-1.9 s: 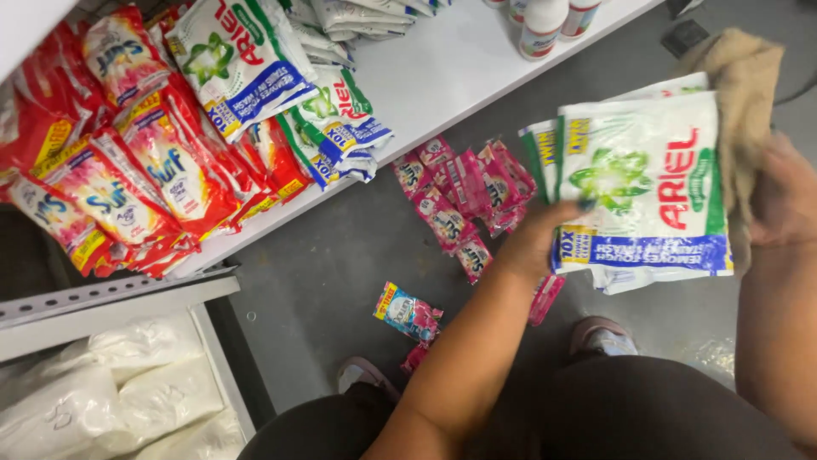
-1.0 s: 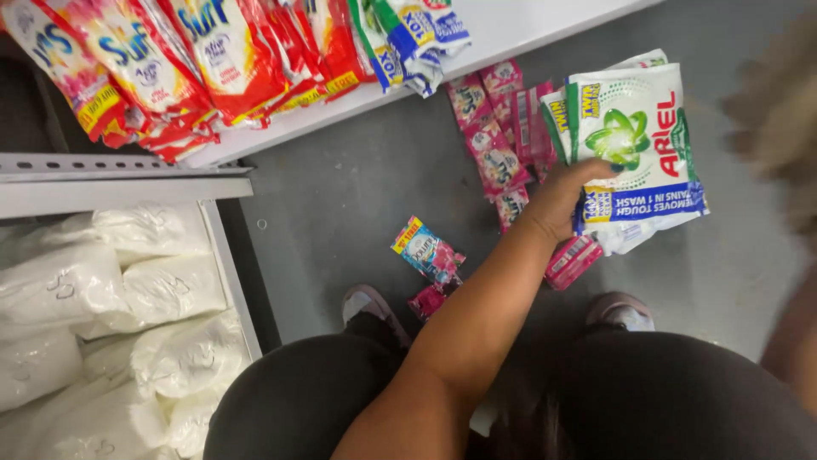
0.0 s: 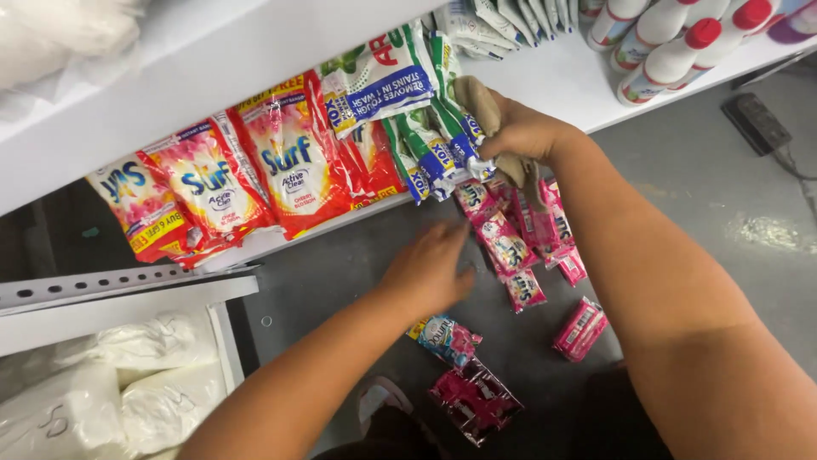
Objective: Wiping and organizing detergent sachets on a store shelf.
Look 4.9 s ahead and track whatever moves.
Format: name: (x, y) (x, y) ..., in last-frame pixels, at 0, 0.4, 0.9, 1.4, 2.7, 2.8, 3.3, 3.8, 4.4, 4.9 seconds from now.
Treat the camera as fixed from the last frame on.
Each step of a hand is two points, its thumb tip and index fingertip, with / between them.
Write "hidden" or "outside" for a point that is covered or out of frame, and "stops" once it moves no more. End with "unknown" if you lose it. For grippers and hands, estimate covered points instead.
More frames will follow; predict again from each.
beige wiping cloth: (495, 134) (480, 134) (517, 173) (559, 217) (435, 222) (447, 209) outside (688, 17) outside (549, 336)
bunch of white and green Ariel sachets: (457, 118) (430, 141) (450, 110) (490, 47) stops
bunch of blue Downy and pink sachets: (462, 371) (462, 371) (453, 344) (516, 374) (429, 313) (427, 287) (565, 204) (629, 158) (679, 323) (453, 129)
left hand: (466, 265)/(465, 218) (450, 229)/(441, 180) (424, 331)/(448, 300) (509, 375)/(513, 358) (427, 327)/(428, 291) (432, 311)/(433, 285) (496, 220)/(505, 164) (639, 198)/(518, 130) (686, 317)/(643, 277) (492, 166)/(438, 143)
right hand: (486, 156)/(459, 94) (469, 155)/(451, 92) unknown

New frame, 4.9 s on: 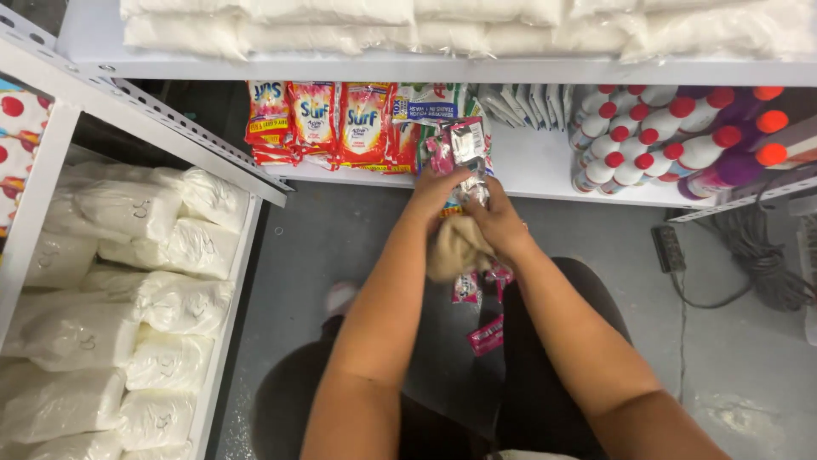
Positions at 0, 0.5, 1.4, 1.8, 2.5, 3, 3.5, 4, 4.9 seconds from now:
beige wiping cloth: (457, 248) (439, 162) (525, 241) (523, 243) (550, 166) (527, 229) (532, 228) (526, 205) (574, 265)
bunch of blue Downy and pink sachets: (460, 156) (448, 140) (430, 115) stops
pink Surf detergent bar: (477, 219) (477, 219) (477, 219) (472, 228) (540, 201) (497, 164) (537, 161) (535, 155) (542, 157)
left hand: (469, 180)/(453, 163) (425, 104)/(402, 90) (469, 263)/(456, 234) (459, 263)/(449, 235) (538, 200)/(538, 188) (487, 150)/(508, 150) (525, 181)/(523, 169) (515, 130)/(520, 146) (520, 263)/(514, 222)
right hand: (456, 207)/(467, 184) (428, 101)/(441, 102) (551, 211)/(534, 220) (550, 221)/(541, 222) (575, 178)/(571, 161) (549, 208)/(533, 215) (540, 196)/(536, 191) (527, 177)/(539, 158) (585, 269)/(587, 257)

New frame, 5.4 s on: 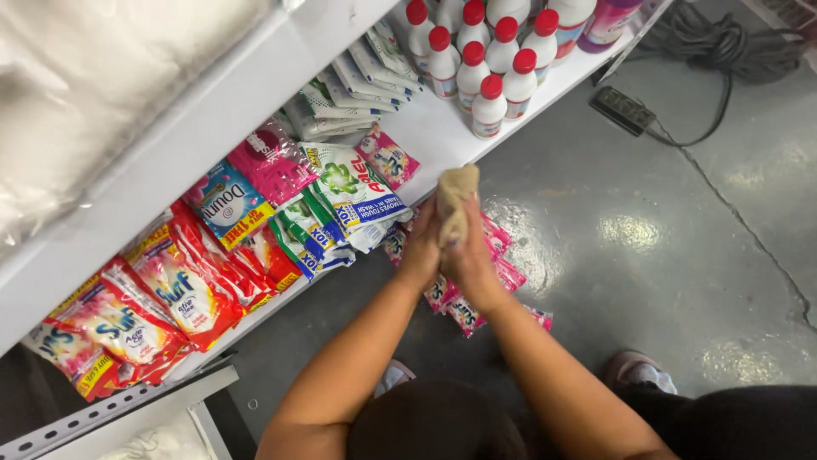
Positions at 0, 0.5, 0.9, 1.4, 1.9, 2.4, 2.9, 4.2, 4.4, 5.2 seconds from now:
beige wiping cloth: (456, 202) (454, 190) (484, 212) (461, 177) (473, 179) (496, 183) (503, 184) (481, 143) (472, 156) (454, 211)
pink Surf detergent bar: (388, 158) (388, 158) (388, 158) (388, 158) (388, 138) (382, 143) (379, 148) (370, 147) stops
pink Surf detergent bar: (441, 220) (434, 206) (428, 198) (423, 127) (412, 122) (405, 124) (403, 130) (394, 125) stops
pink Surf detergent bar: hidden hidden hidden hidden hidden hidden hidden (459, 177) (469, 161) (441, 125)
left hand: (453, 215)/(452, 187) (433, 200)/(422, 178) (407, 180)/(409, 175) (434, 155)/(421, 135) (411, 172)/(403, 156) (396, 175)/(389, 161) (392, 181)/(387, 164) (479, 188)/(475, 151) (472, 167)/(442, 138) (439, 124)/(420, 113)
right hand: (454, 234)/(463, 201) (480, 193)/(462, 176) (487, 194)/(486, 191) (455, 153)/(449, 130) (445, 144)/(430, 123) (436, 171)/(424, 125) (438, 174)/(424, 130) (492, 164)/(485, 130) (528, 152)/(494, 129) (455, 176)/(469, 118)

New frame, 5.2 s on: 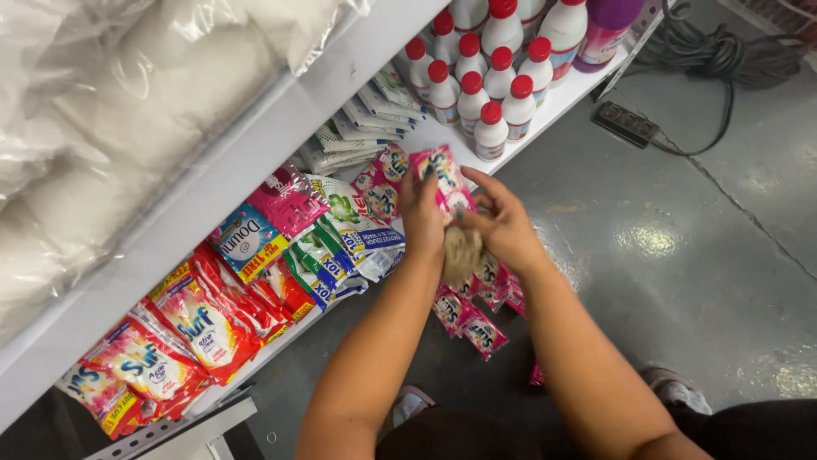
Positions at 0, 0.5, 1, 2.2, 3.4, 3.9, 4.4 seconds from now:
beige wiping cloth: (462, 253) (511, 208) (479, 225) (539, 210) (514, 179) (451, 238) (483, 234)
pink Surf detergent bar: (442, 179) (441, 158) (424, 152) (424, 161) stops
pink Surf detergent bar: hidden hidden hidden (496, 271) (484, 228) (411, 224) (464, 167)
left hand: (440, 173)/(422, 161) (431, 212)/(427, 175) (433, 213)/(426, 180) (500, 289)/(492, 225) (465, 224)/(456, 209) (395, 207)/(412, 201) (460, 182)/(453, 179)
right hand: (460, 220)/(470, 164) (447, 199)/(457, 160) (442, 206)/(431, 166) (569, 185)/(565, 182) (531, 188)/(527, 169) (455, 223)/(449, 231) (491, 190)/(487, 190)

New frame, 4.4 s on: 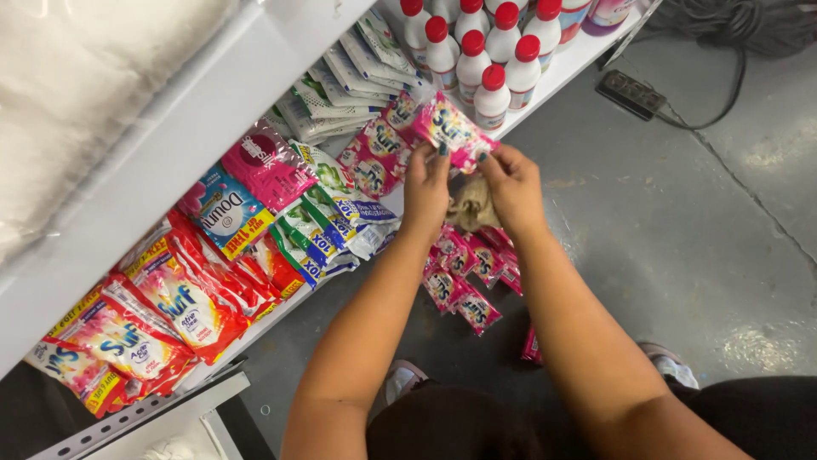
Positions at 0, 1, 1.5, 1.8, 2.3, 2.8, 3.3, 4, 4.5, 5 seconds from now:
beige wiping cloth: (472, 204) (463, 193) (462, 210) (457, 210) (513, 193) (514, 192) (527, 181) (513, 180) (520, 169) (503, 180)
pink Surf detergent bar: (453, 132) (463, 119) (465, 117) (452, 113) (428, 129) stops
pink Surf detergent bar: hidden hidden hidden hidden hidden (456, 257) (452, 257) (447, 247) (478, 203) (459, 208)
left hand: (449, 150)/(443, 147) (432, 156)/(433, 129) (426, 161)/(430, 133) (421, 161)/(428, 133) (463, 233)/(468, 215) (462, 277)/(454, 245) (454, 259)/(456, 258) (451, 266)/(437, 234) (452, 245)/(440, 195) (455, 233)/(445, 191)
right hand: (481, 159)/(478, 159) (473, 137)/(486, 138) (478, 165)/(490, 140) (465, 171)/(472, 133) (548, 159)/(523, 145) (564, 170)/(529, 157) (571, 171)/(540, 155) (558, 178)/(540, 161) (537, 170)/(515, 156) (489, 191)/(499, 170)

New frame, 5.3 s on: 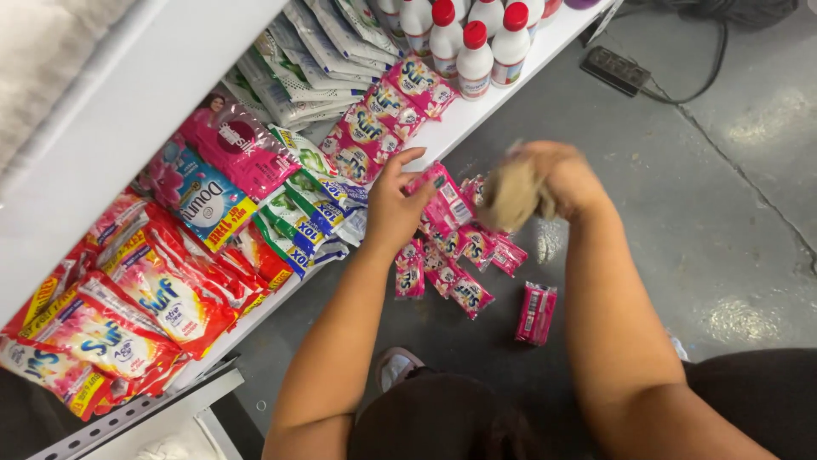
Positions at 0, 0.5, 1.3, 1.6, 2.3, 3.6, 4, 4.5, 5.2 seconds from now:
beige wiping cloth: (513, 194) (470, 190) (465, 188) (462, 188) (475, 188) (518, 189) (541, 164) (446, 180) (518, 190)
pink Surf detergent bar: (440, 198) (476, 126) (462, 130) (457, 128) (453, 125) (460, 122) stops
left hand: (437, 183)/(423, 149) (436, 175)/(422, 126) (440, 184)/(421, 128) (441, 186)/(420, 128) (450, 201)/(409, 148) (460, 285)/(463, 228) (469, 276)/(464, 252) (441, 215)/(439, 189) (433, 179)/(419, 170)
right hand: (527, 154)/(510, 150) (479, 155)/(489, 133) (464, 165)/(472, 120) (460, 160)/(466, 115) (464, 163)/(457, 112) (544, 153)/(541, 148) (582, 154)/(562, 143) (436, 200)/(417, 184) (539, 158)/(513, 158)

